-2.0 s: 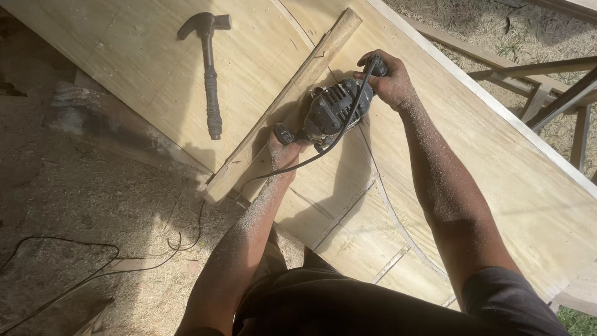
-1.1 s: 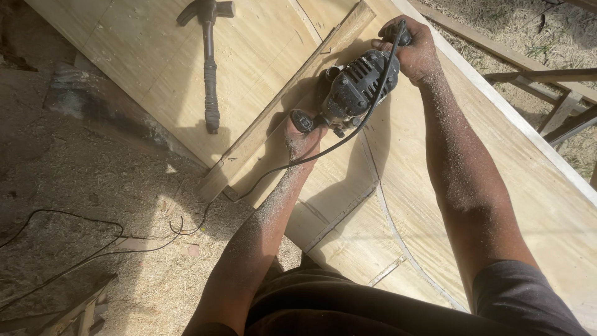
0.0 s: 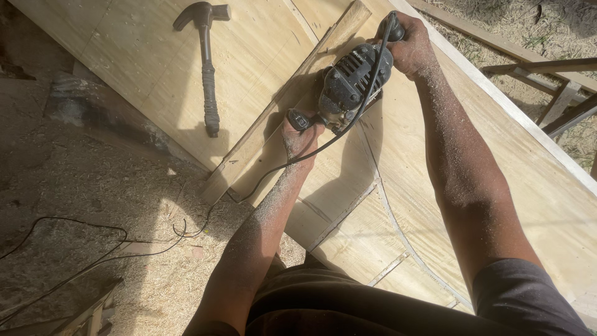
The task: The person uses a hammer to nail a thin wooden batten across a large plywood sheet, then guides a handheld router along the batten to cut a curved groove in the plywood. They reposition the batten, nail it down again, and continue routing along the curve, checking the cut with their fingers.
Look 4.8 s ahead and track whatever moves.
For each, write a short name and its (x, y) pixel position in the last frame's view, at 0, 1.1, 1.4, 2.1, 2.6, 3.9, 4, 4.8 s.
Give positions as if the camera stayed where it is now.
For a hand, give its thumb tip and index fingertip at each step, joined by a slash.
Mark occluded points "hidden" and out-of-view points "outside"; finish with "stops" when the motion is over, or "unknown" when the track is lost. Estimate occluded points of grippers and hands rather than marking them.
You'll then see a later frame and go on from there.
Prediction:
grey-green electric router with black handles: (352, 84) (359, 90) (359, 91) (351, 101) (338, 114) (312, 144) (312, 144) (299, 155)
left hand: (323, 121)/(312, 115) (327, 120)/(313, 114) (326, 122)/(313, 115) (321, 130)/(307, 120) (315, 140)/(298, 128) (293, 162)/(265, 143) (293, 161)/(262, 142) (281, 172)/(262, 157)
right hand: (369, 45)/(379, 38) (379, 51)/(390, 44) (380, 52)/(390, 45) (370, 63)/(381, 56) (360, 74)/(370, 69) (325, 112)/(336, 107) (322, 114)/(335, 109) (309, 129)/(321, 121)

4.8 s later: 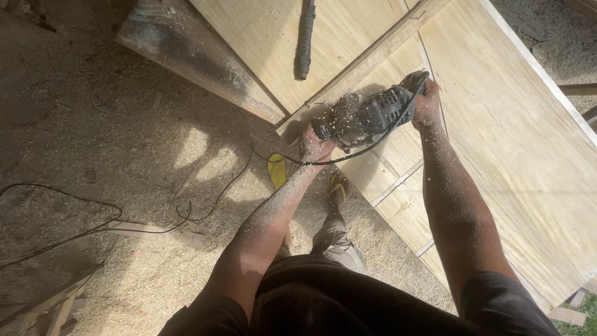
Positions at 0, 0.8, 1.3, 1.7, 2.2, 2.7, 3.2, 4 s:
grey-green electric router with black handles: (368, 116) (352, 131) (341, 139) (333, 142) (320, 152) (239, 202) (258, 177) (310, 125)
left hand: (339, 136)/(322, 120) (328, 144)/(311, 122) (319, 148)/(298, 130) (292, 142)/(296, 138) (295, 166)/(287, 156) (213, 205)/(204, 204) (228, 174)/(227, 174) (270, 123)/(270, 123)
right hand: (392, 84)/(402, 80) (377, 97)/(385, 92) (366, 104)/(376, 100) (358, 109)/(369, 105) (346, 123)/(351, 114) (261, 168)/(266, 155) (286, 146)/(293, 136) (340, 99)/(348, 103)

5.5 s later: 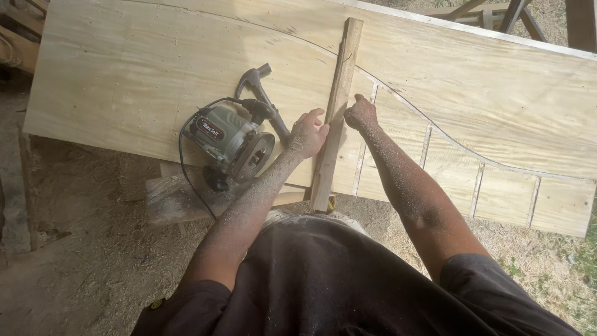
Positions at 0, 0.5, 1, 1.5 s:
left hand: (325, 129)/(320, 112) (342, 147)/(332, 127) (336, 158)/(330, 138) (328, 194)/(327, 172)
right hand: (345, 106)/(355, 91) (367, 102)/(370, 78) (364, 136)/(367, 113) (355, 196)/(359, 170)

